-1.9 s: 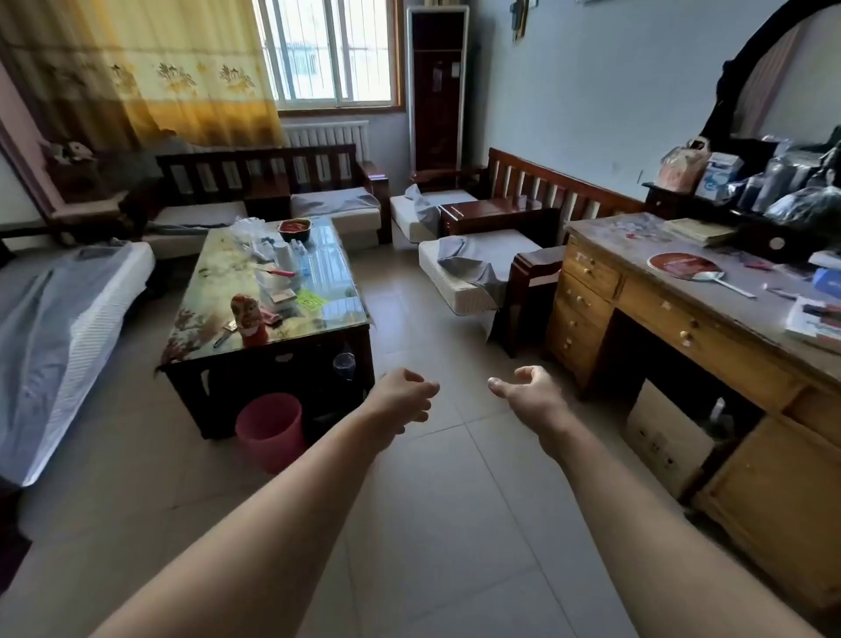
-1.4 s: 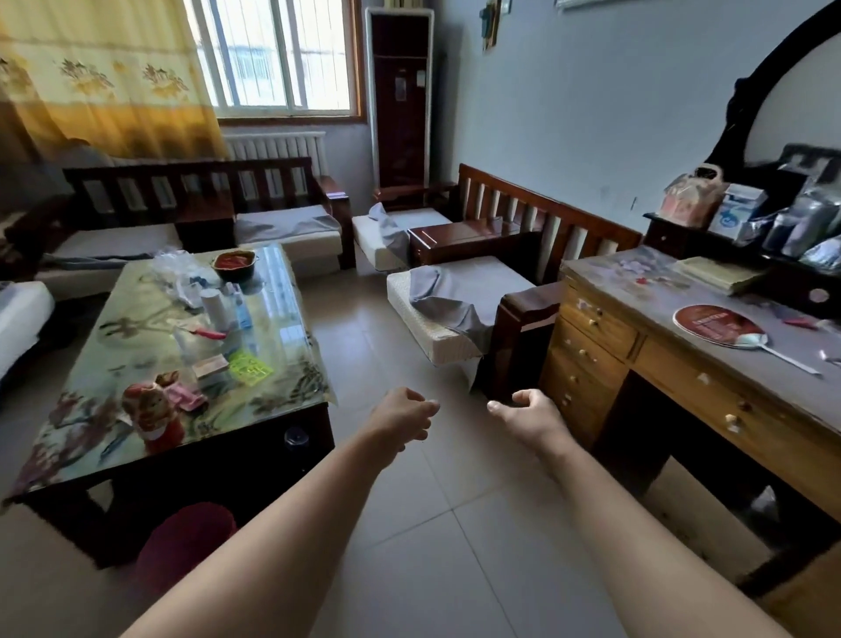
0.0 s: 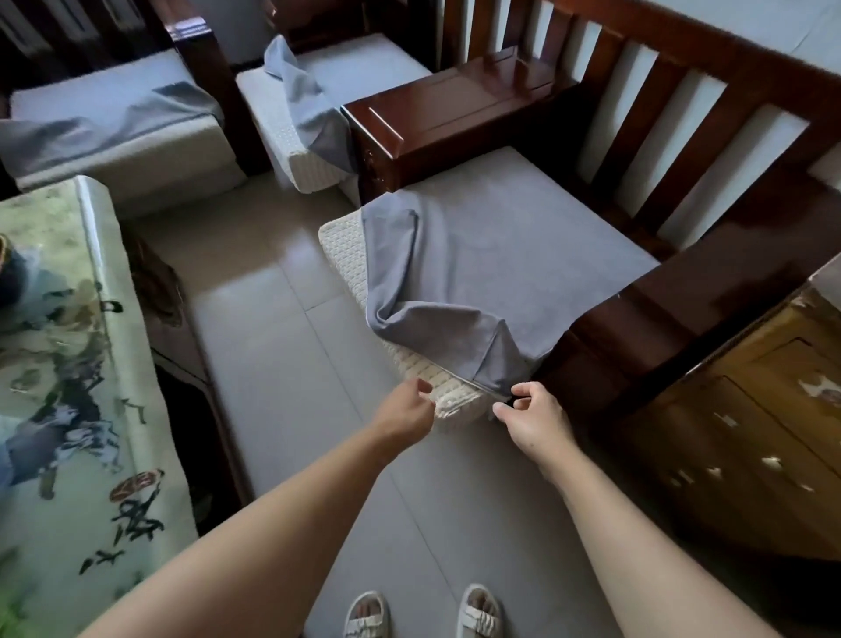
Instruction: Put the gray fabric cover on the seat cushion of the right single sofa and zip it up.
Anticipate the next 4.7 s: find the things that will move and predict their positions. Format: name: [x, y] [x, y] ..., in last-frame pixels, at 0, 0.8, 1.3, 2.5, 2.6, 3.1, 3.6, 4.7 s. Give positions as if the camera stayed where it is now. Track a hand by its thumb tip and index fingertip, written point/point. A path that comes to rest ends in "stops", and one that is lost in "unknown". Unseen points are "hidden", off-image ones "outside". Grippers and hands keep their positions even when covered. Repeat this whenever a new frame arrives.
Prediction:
gray fabric cushion cover: [499, 263] [476, 285] [464, 304] [462, 319] [460, 318] [459, 322] [460, 313] [466, 303]
left hand: [427, 400]/[432, 393] [449, 375]/[453, 358] [436, 395]/[435, 394] [415, 425]/[420, 421] [416, 428]/[420, 423] [428, 424]/[421, 419] [421, 410]/[425, 415] [402, 388]/[406, 390]
right hand: [495, 401]/[511, 387] [471, 382]/[478, 368] [469, 403]/[463, 395] [452, 440]/[450, 435] [452, 439]/[449, 436] [443, 437]/[450, 436] [461, 419]/[454, 426] [495, 407]/[490, 400]

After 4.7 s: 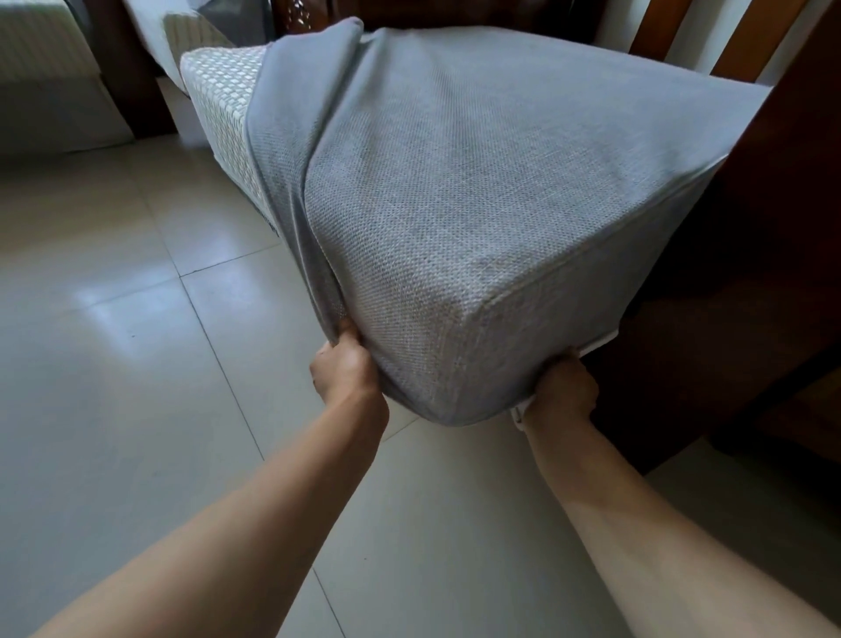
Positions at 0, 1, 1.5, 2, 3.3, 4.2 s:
gray fabric cushion cover: [473, 184] [474, 142] [452, 112] [425, 27] outside outside
cream seat cushion: [434, 197] [447, 185] stops
left hand: [343, 316]/[353, 326] [357, 262]/[341, 244] [293, 231]/[285, 220] [247, 149]/[251, 154] [236, 47]/[218, 33] [245, 52]/[237, 49]
right hand: [568, 364]/[548, 359] [391, 310]/[417, 244] [347, 237]/[356, 237] [270, 169]/[286, 108] [227, 69]/[265, 43] [228, 84]/[274, 50]

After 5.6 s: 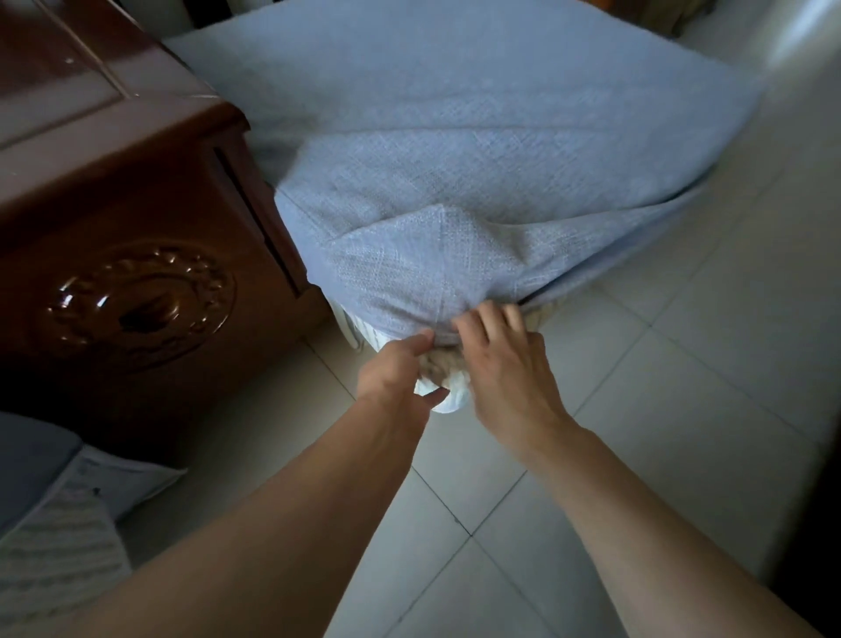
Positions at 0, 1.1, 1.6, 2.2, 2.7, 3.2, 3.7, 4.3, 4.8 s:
gray fabric cushion cover: [467, 151] [474, 191] [448, 253] [459, 261] [463, 271] [465, 247] [468, 257] [471, 233] [484, 244]
left hand: [441, 338]/[429, 339] [444, 355]/[437, 354] [448, 366]/[442, 372] [451, 415]/[446, 416] [449, 416]/[448, 412] [445, 419]/[448, 415] [427, 390]/[434, 388] [484, 425]/[485, 410] [513, 379]/[506, 371]
right hand: [490, 400]/[464, 344] [490, 366]/[464, 350] [487, 369]/[461, 370] [474, 410]/[467, 417] [507, 387]/[508, 376] [482, 383]/[474, 373] [492, 372]/[486, 361] [542, 343]/[523, 339] [534, 332]/[528, 334]

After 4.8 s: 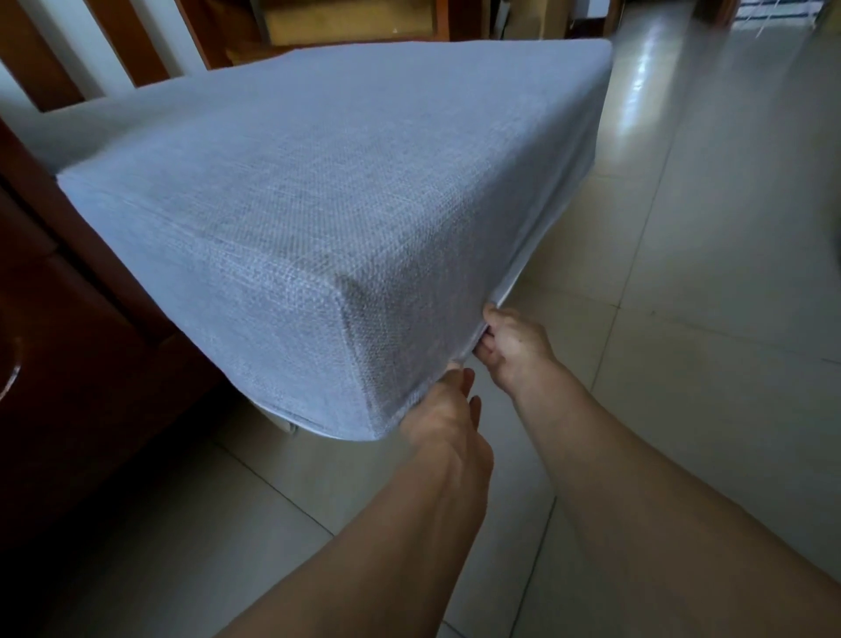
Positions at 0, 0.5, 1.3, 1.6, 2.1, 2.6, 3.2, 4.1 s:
gray fabric cushion cover: [368, 197] [351, 180] outside outside outside outside outside outside
left hand: [463, 360]/[455, 361] [412, 397]/[351, 387] [343, 225]/[286, 205] [290, 88]/[238, 131] outside outside outside outside
right hand: [476, 305]/[468, 309] [483, 270]/[431, 284] [419, 51]/[392, 122] outside/[369, 27] outside outside outside outside

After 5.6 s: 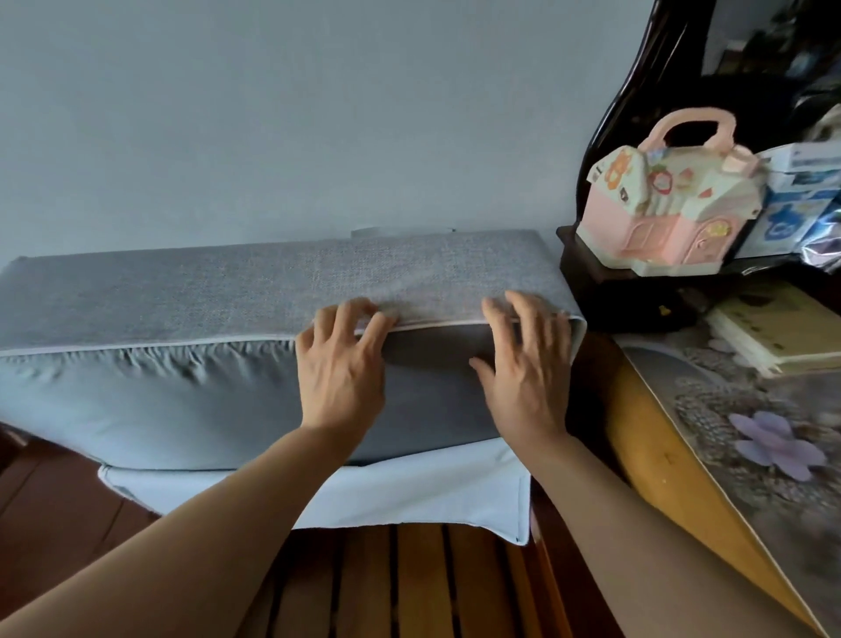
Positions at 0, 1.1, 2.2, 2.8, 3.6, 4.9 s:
gray fabric cushion cover: [315, 296] [363, 285] [365, 499] [359, 517] [483, 443] [462, 425]
cream seat cushion: [276, 395] [376, 388] [379, 355] stops
left hand: [366, 362]/[384, 322] [458, 392]/[497, 350] [483, 469]/[483, 428] [493, 457]/[505, 437] [568, 310]/[551, 319] [540, 281]/[538, 283]
right hand: [476, 366]/[491, 306] [535, 403]/[543, 350] [504, 490]/[493, 494] [540, 439]/[550, 430] [559, 340]/[567, 355] [539, 412]/[524, 403]

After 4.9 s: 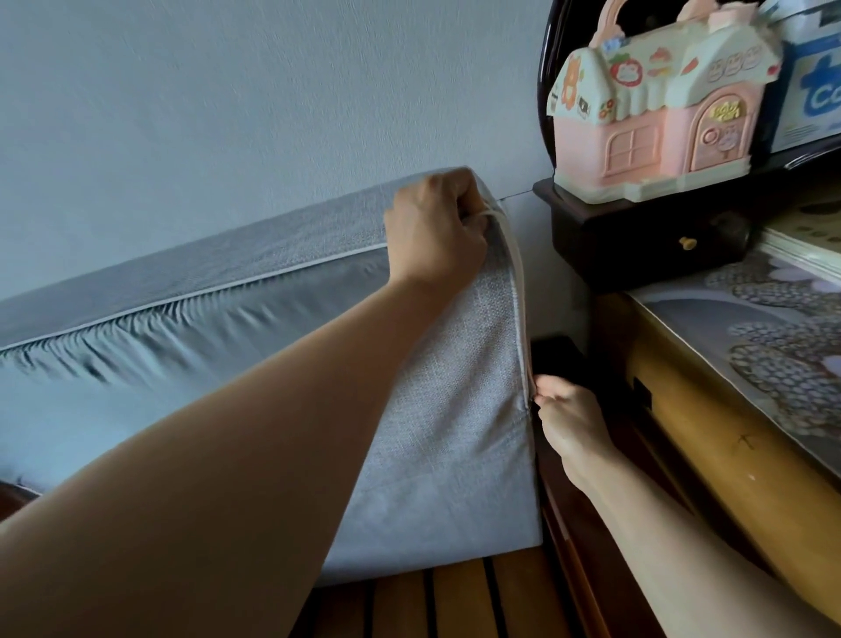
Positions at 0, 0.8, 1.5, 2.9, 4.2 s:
gray fabric cushion cover: [427, 434] [435, 421] [437, 425] [418, 419] [265, 386]
left hand: [473, 220]/[470, 222] [476, 217]/[471, 223] [478, 216]/[470, 222] [483, 240]/[472, 237] [185, 287]/[185, 295]
right hand: [542, 405]/[522, 398] [535, 406]/[523, 397] [525, 416]/[520, 414] [532, 230]/[517, 233] [416, 219]/[419, 236]

